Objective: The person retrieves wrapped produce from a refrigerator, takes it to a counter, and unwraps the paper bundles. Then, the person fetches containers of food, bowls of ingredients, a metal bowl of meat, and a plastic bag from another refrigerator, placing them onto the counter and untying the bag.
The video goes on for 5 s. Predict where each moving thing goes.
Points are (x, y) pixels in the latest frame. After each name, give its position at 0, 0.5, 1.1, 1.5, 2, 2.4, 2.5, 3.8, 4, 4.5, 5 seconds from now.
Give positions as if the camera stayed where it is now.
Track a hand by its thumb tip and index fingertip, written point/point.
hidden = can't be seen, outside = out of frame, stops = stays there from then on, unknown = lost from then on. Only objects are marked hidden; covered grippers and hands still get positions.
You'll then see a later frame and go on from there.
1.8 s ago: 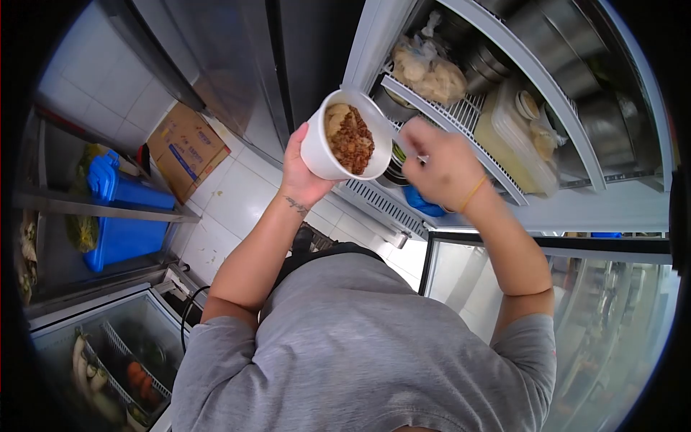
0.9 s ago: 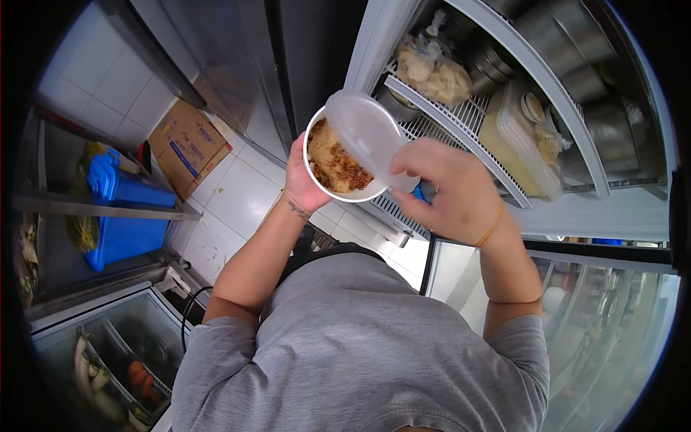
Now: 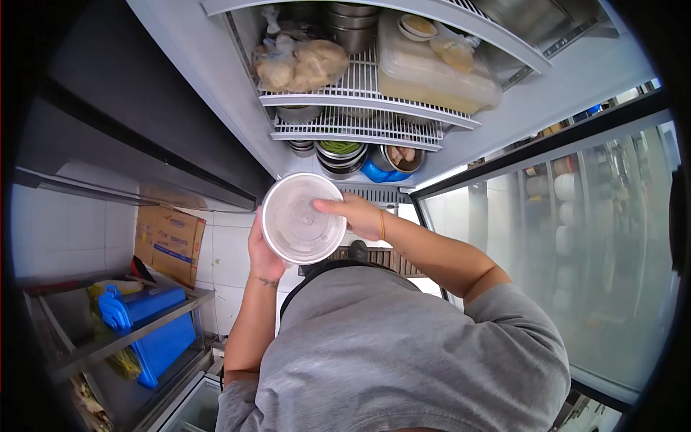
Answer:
white tub of brown food: (303, 219) (298, 228) (304, 236) (300, 238) (307, 231) (322, 230) (323, 230) (361, 113) stops
translucent round lid: (303, 217) (299, 227) (307, 234) (302, 237) (309, 229) (325, 228) (325, 229) hidden hidden hidden hidden
metal pot of sliced green vegetables: (410, 120) (410, 120) (411, 123) (416, 127) (406, 138) (406, 139) (406, 139) (415, 122) stops
left hand: (257, 210)/(285, 197) (274, 224)/(288, 219) (285, 235)/(295, 231) (283, 237)/(292, 233) (290, 229)/(298, 226) (307, 228)/(314, 224) (308, 229)/(315, 226) (406, 174)/(392, 150) (415, 210)/(412, 185) (311, 232)/(307, 220) (253, 239)/(251, 231)
right hand: (315, 201)/(312, 186) (351, 206)/(346, 204) (431, 104)/(425, 111) (435, 126)/(434, 127) (437, 139)/(437, 144) (436, 143)/(435, 148) (435, 145)/(434, 149) (434, 213)/(431, 200) (429, 192)/(413, 175) (306, 209)/(292, 197) (394, 78)/(392, 65)

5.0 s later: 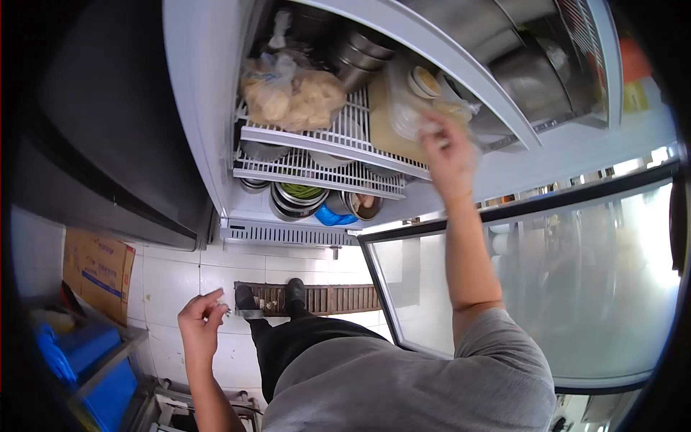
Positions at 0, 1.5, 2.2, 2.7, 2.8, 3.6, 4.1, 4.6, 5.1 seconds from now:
small white cup of minced garlic: (424, 82) (473, 220) (465, 340) (442, 419) outside outside outside outside outside
white bowl of chopped herbs: hidden hidden (481, 158) (468, 370) (458, 396) outside outside outside outside
left hand: (225, 306)/(223, 297) (453, 81)/(451, 91) (455, 135)/(449, 143) (464, 350)/(460, 351) (458, 377)/(456, 376) outside outside outside outside
right hand: (415, 142)/(414, 128) (483, 239)/(485, 206) (463, 349)/(473, 326) (440, 427)/(455, 414) outside/(452, 429) outside outside outside outside

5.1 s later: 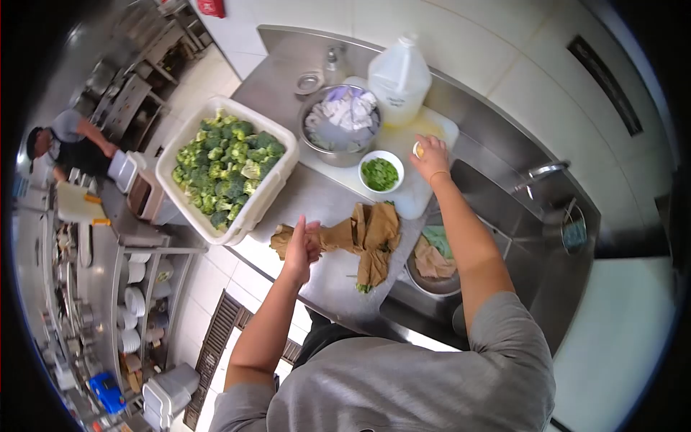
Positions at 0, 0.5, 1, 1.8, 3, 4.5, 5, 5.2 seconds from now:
left hand: (302, 217)/(321, 224) (284, 236)/(326, 222) (219, 372)/(224, 362) outside outside outside outside outside
right hand: (412, 157)/(419, 137) (338, 290)/(325, 263) (251, 404)/(245, 401) outside outside outside outside outside

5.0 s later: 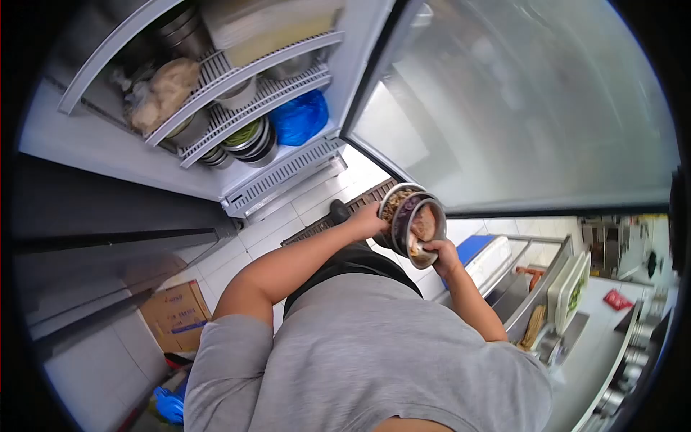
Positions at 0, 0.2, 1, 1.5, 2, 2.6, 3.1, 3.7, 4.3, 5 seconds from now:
stack of metal bowls with meat: (412, 224) (451, 269) (536, 341) (546, 326) stops
blue plastic bag: (299, 118) (299, 118) (299, 118) (299, 118) (299, 118) (299, 118) (304, 114) (304, 123) (353, 166) (555, 278)
left hand: (388, 227)/(385, 213) (429, 263)/(427, 247) (530, 329)/(529, 325) (448, 264)/(448, 267) (316, 263)/(315, 262) (289, 345)/(275, 347) (319, 330)/(314, 330) (309, 319)/(306, 318) (333, 205)/(304, 165) (567, 270)/(565, 259)
right hand: (426, 246)/(421, 233) (451, 291)/(450, 278) (522, 354)/(522, 351) (539, 335)/(537, 332) (520, 269)/(525, 262) (308, 153)/(301, 137) (292, 131)/(289, 127) (313, 127)/(316, 119) (390, 138)/(385, 137) (600, 281)/(597, 276)

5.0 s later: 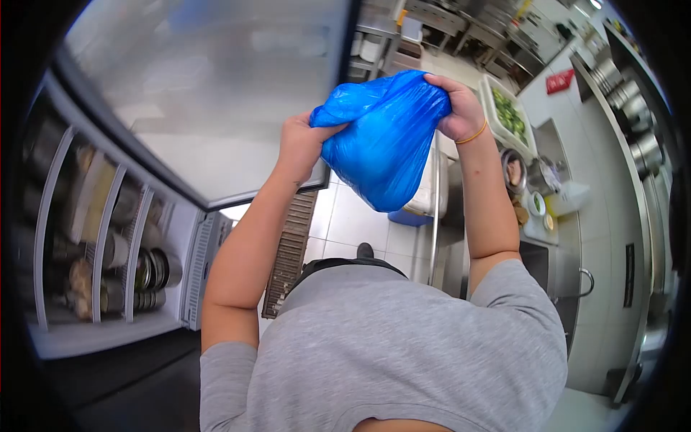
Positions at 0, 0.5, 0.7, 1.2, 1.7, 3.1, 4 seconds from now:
blue plastic bag: (380, 138) (495, 183) (497, 199) (500, 199) stops
left hand: (348, 122)/(343, 116) (475, 169)/(475, 166) (481, 195)/(478, 186) (492, 187)/(486, 174) (517, 200)/(519, 195) (508, 200)/(508, 199) (509, 202)/(514, 201)
right hand: (429, 76)/(416, 78) (529, 166)/(529, 163) (519, 194)/(516, 184) (523, 189)/(526, 176) (521, 204)/(521, 202) (513, 206)/(514, 203) (514, 208)/(515, 208)

